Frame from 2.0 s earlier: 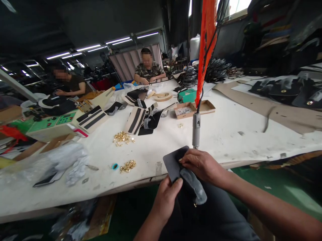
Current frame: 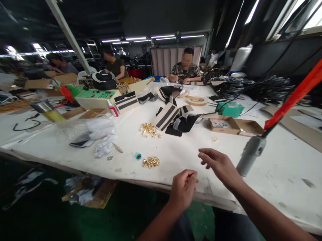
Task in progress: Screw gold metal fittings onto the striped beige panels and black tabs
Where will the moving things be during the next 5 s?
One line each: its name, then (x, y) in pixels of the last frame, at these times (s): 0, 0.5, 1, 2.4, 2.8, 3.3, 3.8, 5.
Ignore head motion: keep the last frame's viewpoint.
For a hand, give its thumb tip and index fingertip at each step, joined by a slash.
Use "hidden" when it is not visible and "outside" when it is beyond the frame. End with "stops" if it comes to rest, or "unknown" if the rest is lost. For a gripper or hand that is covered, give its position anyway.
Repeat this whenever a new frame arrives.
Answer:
black panel with striped beige back: (187, 124) (186, 121) (182, 213) (172, 225) (192, 221) (211, 217) (218, 217) (234, 239)
small gold metal fitting: hidden hidden hidden (170, 188) (193, 210) (215, 215) (218, 211) hidden
left hand: (197, 174)/(199, 176) (195, 174)/(197, 175) (167, 182)/(173, 178) (165, 204)/(168, 201) (186, 210)/(186, 207) (214, 225)/(212, 215) (229, 237)/(222, 217) (218, 193)/(208, 176)
right hand: (199, 153)/(199, 153) (191, 120)/(192, 121) (202, 217)/(203, 222) (171, 193)/(172, 191) (196, 214)/(195, 214) (219, 219)/(215, 218) (227, 227)/(220, 213) (225, 195)/(225, 202)

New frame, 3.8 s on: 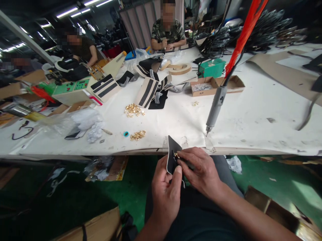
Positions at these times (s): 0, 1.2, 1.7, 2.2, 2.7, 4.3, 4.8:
black panel with striped beige back: (174, 158) (192, 169) (190, 164) (190, 162) (187, 154) (186, 158) (187, 163)
left hand: (178, 167)/(178, 157) (185, 145)/(179, 135) (183, 143)/(180, 134) (182, 143)/(183, 134) (183, 144)/(184, 139) (184, 145)/(185, 139) (185, 146)/(185, 139)
right hand: (181, 162)/(176, 156) (189, 145)/(191, 150) (189, 140)/(191, 144) (189, 140)/(190, 143) (206, 138)/(208, 142) (203, 109)/(203, 110) (204, 108)/(204, 109)

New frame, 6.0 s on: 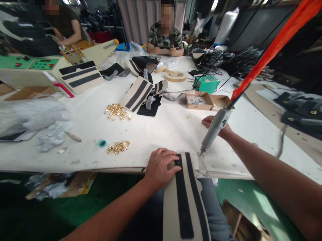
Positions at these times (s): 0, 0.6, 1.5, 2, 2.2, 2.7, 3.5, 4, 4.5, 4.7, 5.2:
black panel with striped beige back: (185, 197) (185, 201) (187, 202) (187, 199) (187, 198) (188, 204) (188, 205) (191, 206) (187, 206) stops
gray hanging electric screwdriver: (215, 129) (215, 129) (215, 129) (216, 130) (217, 130) (207, 142) (201, 141) (199, 139) (201, 140) (202, 141) hidden
right hand: (204, 123)/(203, 124) (187, 167)/(186, 169) (180, 161)/(181, 165) (213, 135)/(218, 131) (206, 128)/(208, 129) (183, 144)/(188, 153) (176, 147)/(182, 153) (175, 149)/(182, 154) unknown

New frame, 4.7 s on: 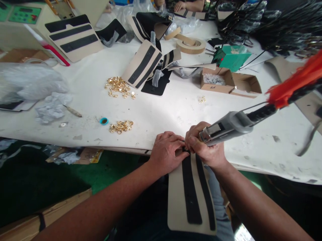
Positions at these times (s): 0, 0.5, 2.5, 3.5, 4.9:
black panel with striped beige back: (191, 191) (191, 189) (175, 202) (140, 184) (199, 193)
gray hanging electric screwdriver: (223, 129) hidden (262, 117) stops
small gold metal fitting: hidden hidden hidden (130, 124) (208, 193)
left hand: (186, 151)/(187, 146) (186, 151)/(187, 147) (155, 189)/(166, 171) (127, 174)/(136, 163) (192, 202)/(196, 183)

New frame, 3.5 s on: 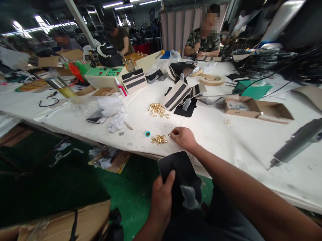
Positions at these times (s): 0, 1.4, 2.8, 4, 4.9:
black panel with striped beige back: (181, 182) (241, 188) (255, 204) (246, 196) (234, 180)
small gold metal fitting: (170, 135) (250, 187) hidden hidden hidden
left hand: (173, 170)/(175, 166) (235, 200)/(237, 183) (241, 163)/(224, 145) (230, 164)/(235, 159) (228, 165)/(232, 161)
right hand: (172, 134)/(172, 136) (256, 192)/(252, 192) (247, 160)/(242, 170) (235, 161)/(236, 165) (229, 120)/(226, 121)

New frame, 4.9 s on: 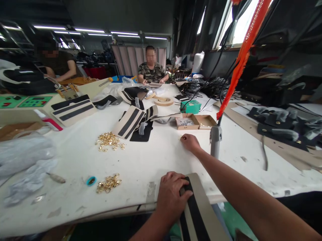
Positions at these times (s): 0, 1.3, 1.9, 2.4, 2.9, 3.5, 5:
black panel with striped beige back: (197, 211) (199, 213) (198, 213) (198, 214) (199, 214) (200, 216) (208, 230)
right hand: (183, 139)/(182, 141) (190, 145)/(189, 147) (189, 145)/(188, 147) (189, 146)/(189, 149) (187, 147)/(188, 151) (189, 145)/(189, 148) (193, 184)/(193, 187)

